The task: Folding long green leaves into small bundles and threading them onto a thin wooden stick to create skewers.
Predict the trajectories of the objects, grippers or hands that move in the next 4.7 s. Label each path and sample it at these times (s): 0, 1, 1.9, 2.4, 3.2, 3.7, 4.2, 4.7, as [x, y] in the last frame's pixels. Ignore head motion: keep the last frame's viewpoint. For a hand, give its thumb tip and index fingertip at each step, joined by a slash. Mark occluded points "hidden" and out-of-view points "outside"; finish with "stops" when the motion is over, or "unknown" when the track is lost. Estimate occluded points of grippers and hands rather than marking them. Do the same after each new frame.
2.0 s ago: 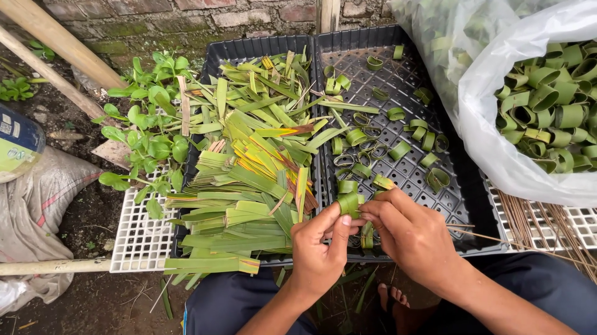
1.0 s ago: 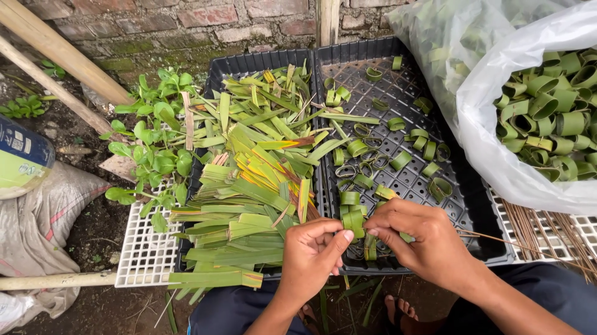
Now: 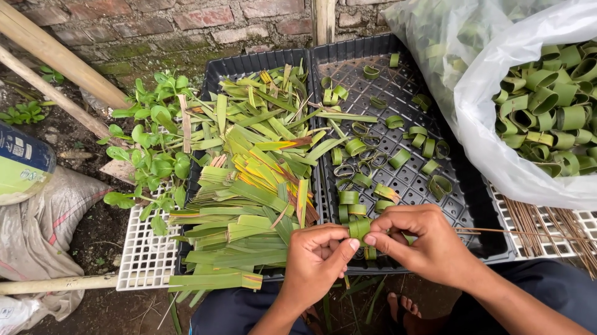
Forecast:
green leaf strip rolled into a ring: [359, 229] [361, 237] [359, 232] [357, 229] [351, 244] [343, 205] hidden hidden
thin wooden stick: [457, 230] [460, 230] [459, 231] [458, 234] [374, 251] [510, 270] [500, 252] [440, 187]
left hand: [359, 240]/[360, 246] [357, 243]/[351, 258] [357, 248]/[358, 238] [360, 243]/[354, 249] [351, 256]/[356, 253] [343, 215]/[347, 210] [364, 224]/[370, 193] [258, 197]/[256, 204]
right hand: [364, 240]/[368, 243] [367, 249]/[366, 245] [367, 240]/[372, 238] [364, 244]/[367, 238] [374, 252]/[366, 251] [393, 234]/[384, 222] [394, 220]/[388, 211] [371, 165]/[366, 167]

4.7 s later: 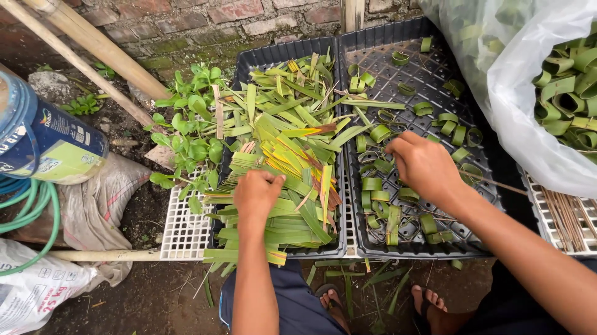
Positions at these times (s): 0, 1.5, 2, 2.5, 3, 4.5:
thin wooden stick: [468, 174] [481, 176] stops
green leaf strip: hidden [341, 214] [342, 196] [350, 193] [353, 199] [360, 199]
left hand: [285, 182]/[283, 188] [343, 202]/[348, 190] [333, 193]/[335, 184] [345, 197]/[346, 179] [345, 197]/[346, 177] [341, 198]/[345, 181]
right hand: [397, 153]/[392, 155] [359, 229]/[352, 227] [360, 220]/[351, 216] [360, 211]/[357, 215] [362, 216]/[357, 220] [370, 207]/[362, 208]

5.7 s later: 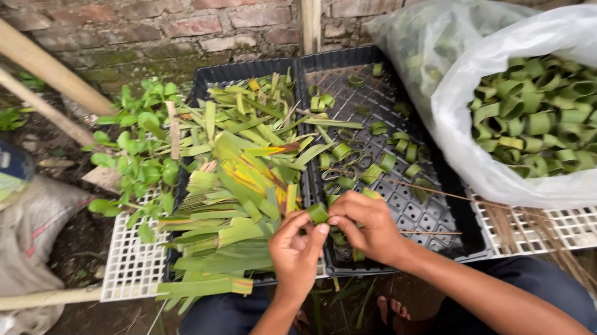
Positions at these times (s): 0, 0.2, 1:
green leaf strip: [318, 213] [317, 215] [288, 200]
left hand: [325, 225]/[323, 218] [326, 225]/[325, 214] [294, 209]/[295, 201]
right hand: [327, 217]/[328, 216] [326, 221]/[327, 220] [336, 175]/[335, 174]

